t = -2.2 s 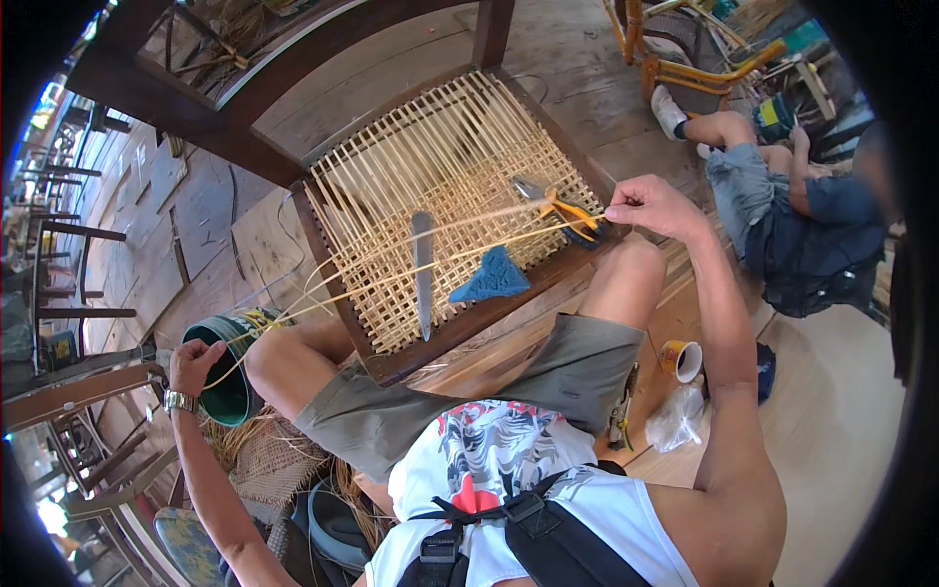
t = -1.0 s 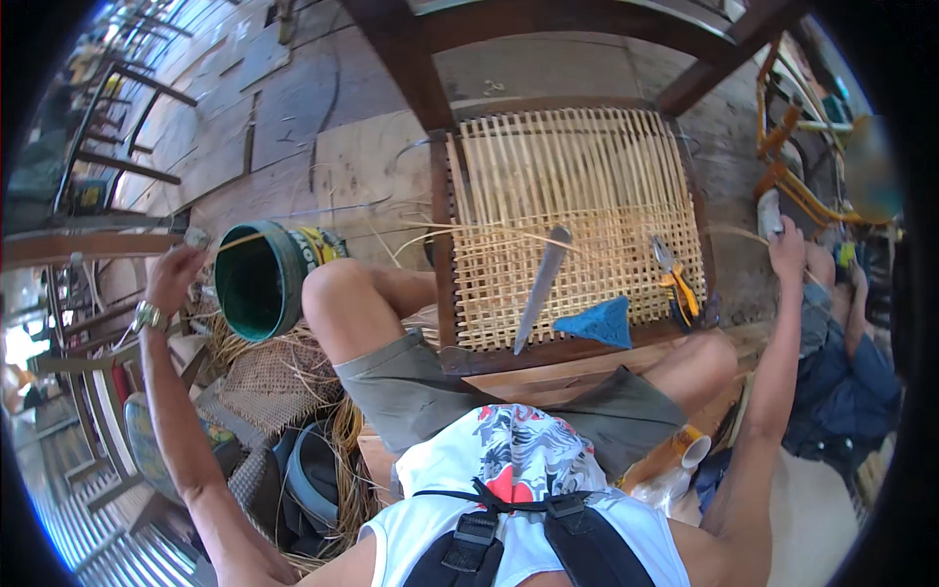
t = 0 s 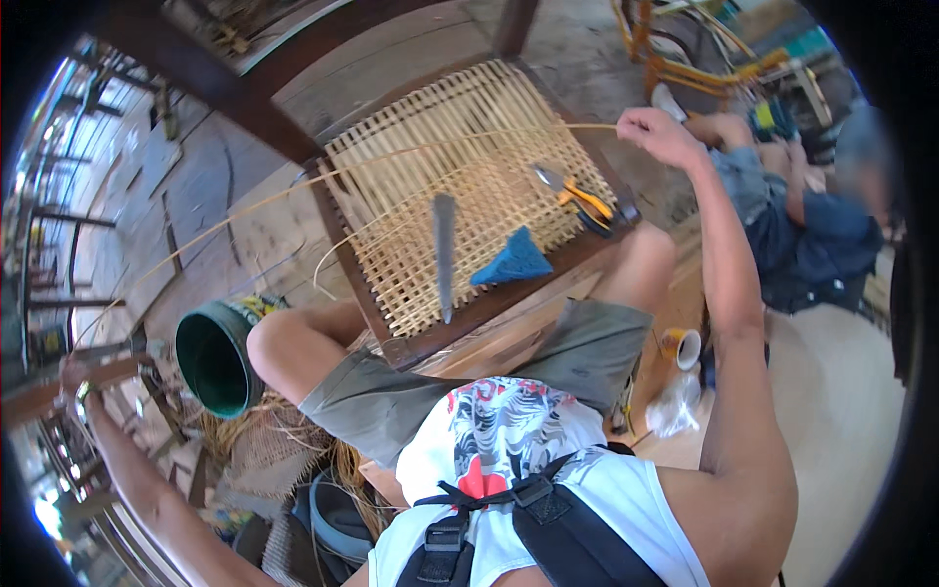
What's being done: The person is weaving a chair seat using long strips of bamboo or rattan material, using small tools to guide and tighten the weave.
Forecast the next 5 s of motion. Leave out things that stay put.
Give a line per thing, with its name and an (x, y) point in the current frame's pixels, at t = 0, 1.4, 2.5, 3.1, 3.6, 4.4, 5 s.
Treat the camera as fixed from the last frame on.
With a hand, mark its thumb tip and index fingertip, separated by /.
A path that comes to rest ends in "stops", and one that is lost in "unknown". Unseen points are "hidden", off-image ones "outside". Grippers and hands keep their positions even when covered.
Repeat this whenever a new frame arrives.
long thin rattan strip: (330, 173) (387, 229) (520, 285) (560, 176) (562, 122) (486, 145) (406, 177)
blue cloth: (515, 260) (515, 260) (515, 260) (507, 254) (479, 148) (506, 141) (506, 141)
left hand: (93, 351)/(82, 340) (283, 251)/(291, 246) (249, 64)/(259, 37) (483, 265)/(496, 217) (482, 191)/(461, 146) (275, 515)/(267, 515) (409, 484)/(404, 480)
right hand: (623, 130)/(627, 136) (606, 203)/(614, 208) (623, 387)/(623, 383) (608, 338)/(605, 340) (603, 290)/(599, 290) (380, 244)/(362, 234) (468, 256)/(465, 249)

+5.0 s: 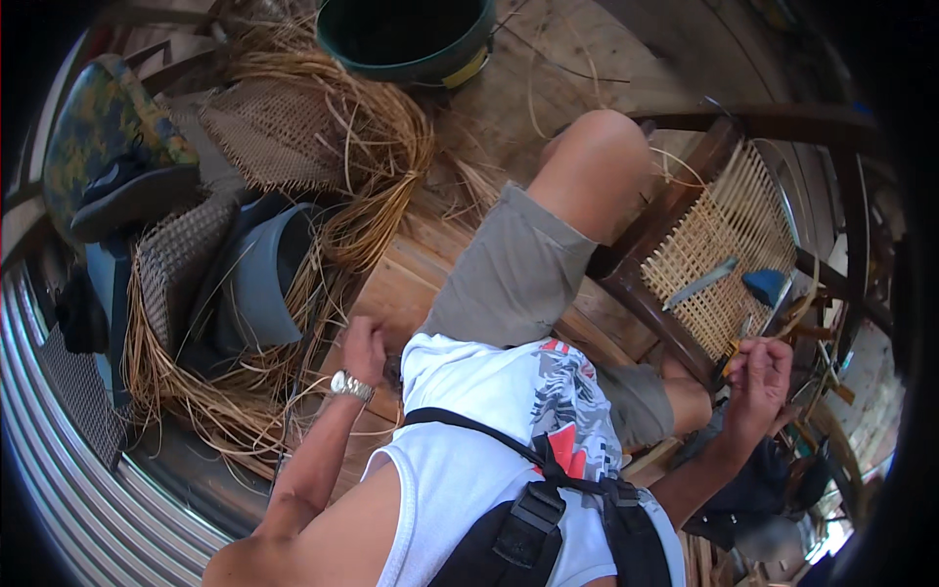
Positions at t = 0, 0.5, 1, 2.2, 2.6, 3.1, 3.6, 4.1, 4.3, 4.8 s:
long thin rattan strip: (804, 301) (834, 262) (851, 329) (830, 239) (822, 232) (811, 263) (842, 302) (702, 267) (687, 123) (720, 205)
brown wooden block tool: hidden hidden hidden hidden hidden (455, 187) (697, 268) (724, 290) stops
left hand: (382, 330)/(380, 322) (393, 239)/(378, 228) (629, 228)/(641, 210) (333, 363)/(309, 351) (384, 355)/(367, 346) (493, 218)/(445, 160) (705, 279)/(722, 235) unknown
right hand: (762, 352)/(762, 345) (715, 381)/(711, 380) (768, 388)/(766, 386) (695, 347)/(692, 344) (724, 355)/(724, 353) (713, 375)/(710, 375) (722, 406)/(722, 403) (659, 372)/(654, 368) (642, 376)/(639, 371) (721, 337)/(717, 329)

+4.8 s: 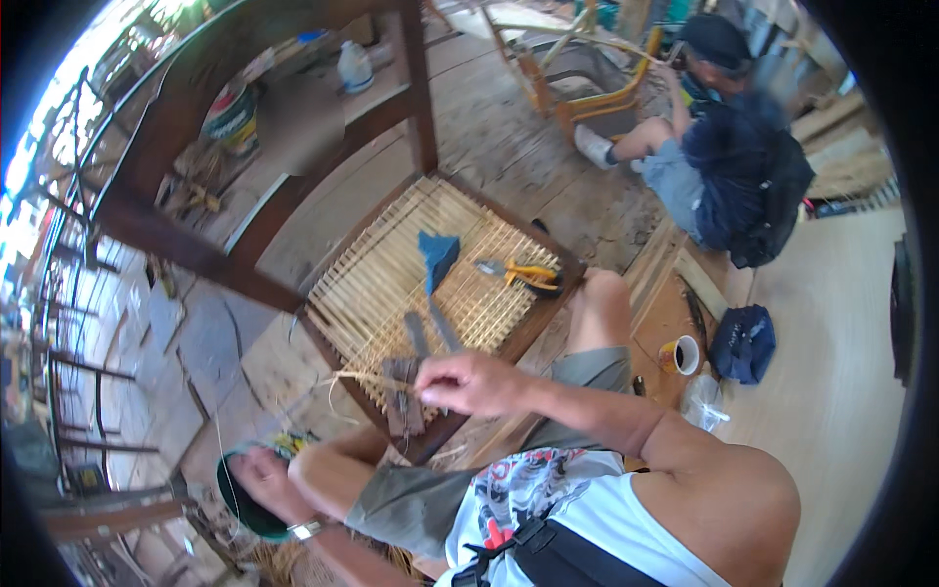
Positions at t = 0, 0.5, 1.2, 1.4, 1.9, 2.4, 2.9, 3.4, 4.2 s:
long thin rattan strip: (337, 376) (362, 398) (368, 378) (363, 373) (362, 375) (360, 337) (346, 346) (296, 365) (347, 365)
brown wooden block tool: (402, 396) (402, 396) (402, 396) (402, 396) (402, 396) (402, 396) (401, 376) (387, 387) (387, 387)
left hand: (256, 457)/(249, 452) (410, 396)/(372, 377) (436, 485)/(418, 460) (495, 503)/(497, 468) (408, 433)/(379, 395) (414, 423)/(354, 348) (388, 404)/(380, 359) (330, 385)/(312, 340) (335, 383)/(334, 370)
right hand: (425, 399)/(423, 397) (453, 428)/(447, 426) (473, 408)/(470, 405) (476, 398)/(472, 393) (497, 390)/(496, 389) (464, 367)/(462, 363) (470, 371)/(467, 369) (421, 415)/(421, 414) (411, 390)/(416, 390)

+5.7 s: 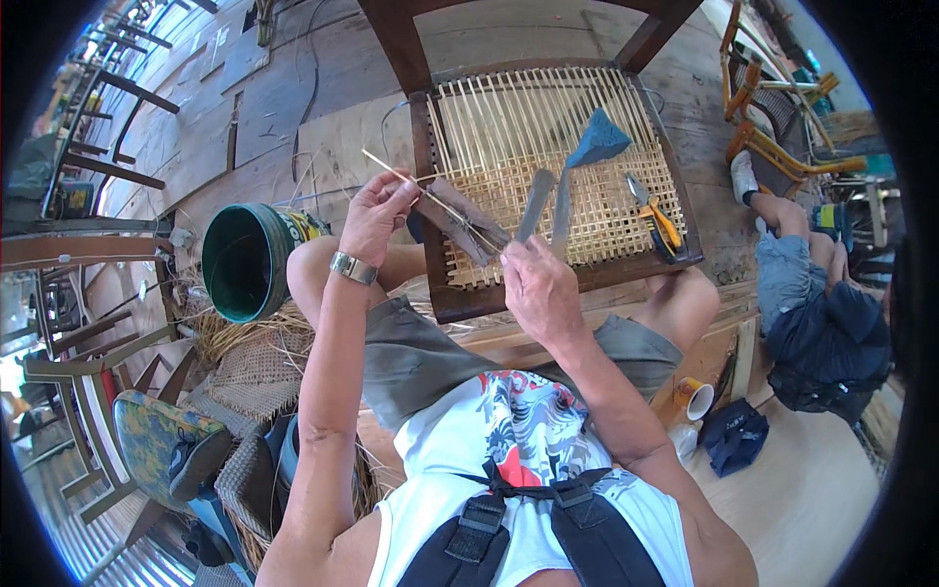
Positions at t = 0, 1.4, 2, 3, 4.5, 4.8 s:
long thin rattan strip: (418, 186) hidden (414, 172) (422, 173) (465, 218) (440, 190)
small knife: (562, 213) (562, 213) (535, 153) (441, 204) stops
left hand: (412, 186)/(412, 179) (514, 186)/(474, 170) (535, 187)/(529, 173) (437, 207)/(420, 232) stops
right hand: (510, 259)/(514, 260) (469, 249)/(469, 255) (487, 241)/(483, 248) (500, 257)/(507, 269) (599, 375)/(624, 341) (494, 242)/(500, 238)

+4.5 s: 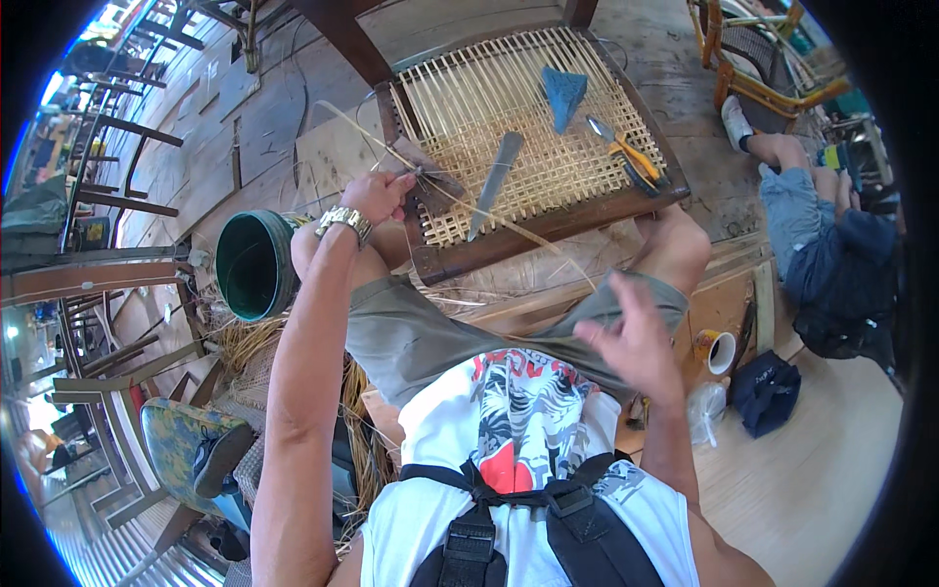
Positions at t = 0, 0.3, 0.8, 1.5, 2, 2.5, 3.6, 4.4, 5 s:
long thin rattan strip: (440, 188) (403, 161) (467, 214) (437, 191) (476, 226) (422, 168) (436, 192) (459, 223) (443, 192)
right hand: (588, 316)/(610, 278) (457, 197)/(469, 197) (579, 316)/(583, 318) (453, 197)/(464, 215) (546, 290)/(554, 295) (443, 199)/(479, 201) (458, 210)/(465, 228) (522, 178)/(532, 165) (450, 204)/(465, 221)

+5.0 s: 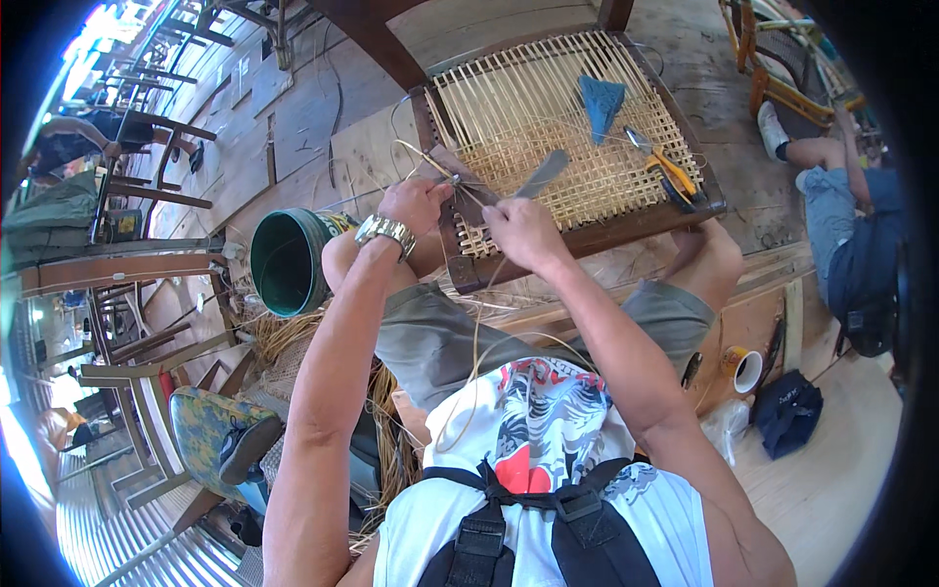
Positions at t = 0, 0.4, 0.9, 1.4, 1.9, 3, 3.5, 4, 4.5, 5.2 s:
long thin rattan strip: (477, 201) (481, 219) (467, 189) (527, 241) (474, 205) (589, 233) (585, 239) (592, 302) (535, 230) (506, 205)
small knife: (452, 181) (448, 185) (454, 178) (452, 178) (453, 178) (445, 176) (453, 178) (503, 204) (497, 210) (483, 222)
brown wooden block tool: (461, 183) (461, 183) (461, 183) (461, 183) (461, 183) (461, 183) (461, 183) (519, 228) (533, 222) (533, 222)
long flat metal file: (537, 179) (537, 179) (537, 179) (537, 179) (537, 179) (537, 179) (537, 179) (564, 233) (561, 221) (561, 221)
left hand: (446, 187)/(433, 205) (443, 188)/(432, 205) (449, 181)/(436, 199) (445, 181)/(434, 198) (449, 185)/(436, 202) (442, 183)/(430, 198) (445, 185)/(434, 201) (502, 208)/(486, 217) (503, 219)/(491, 191) (513, 218)/(526, 219)
right hand: (484, 214)/(498, 231) (502, 249)/(520, 263) (487, 208)/(493, 227) (600, 297)/(622, 263) (477, 214)/(495, 231) (621, 303)/(638, 250) (484, 203)/(499, 213) (634, 365)/(639, 376) (584, 276)/(571, 265) (563, 244)/(561, 265)

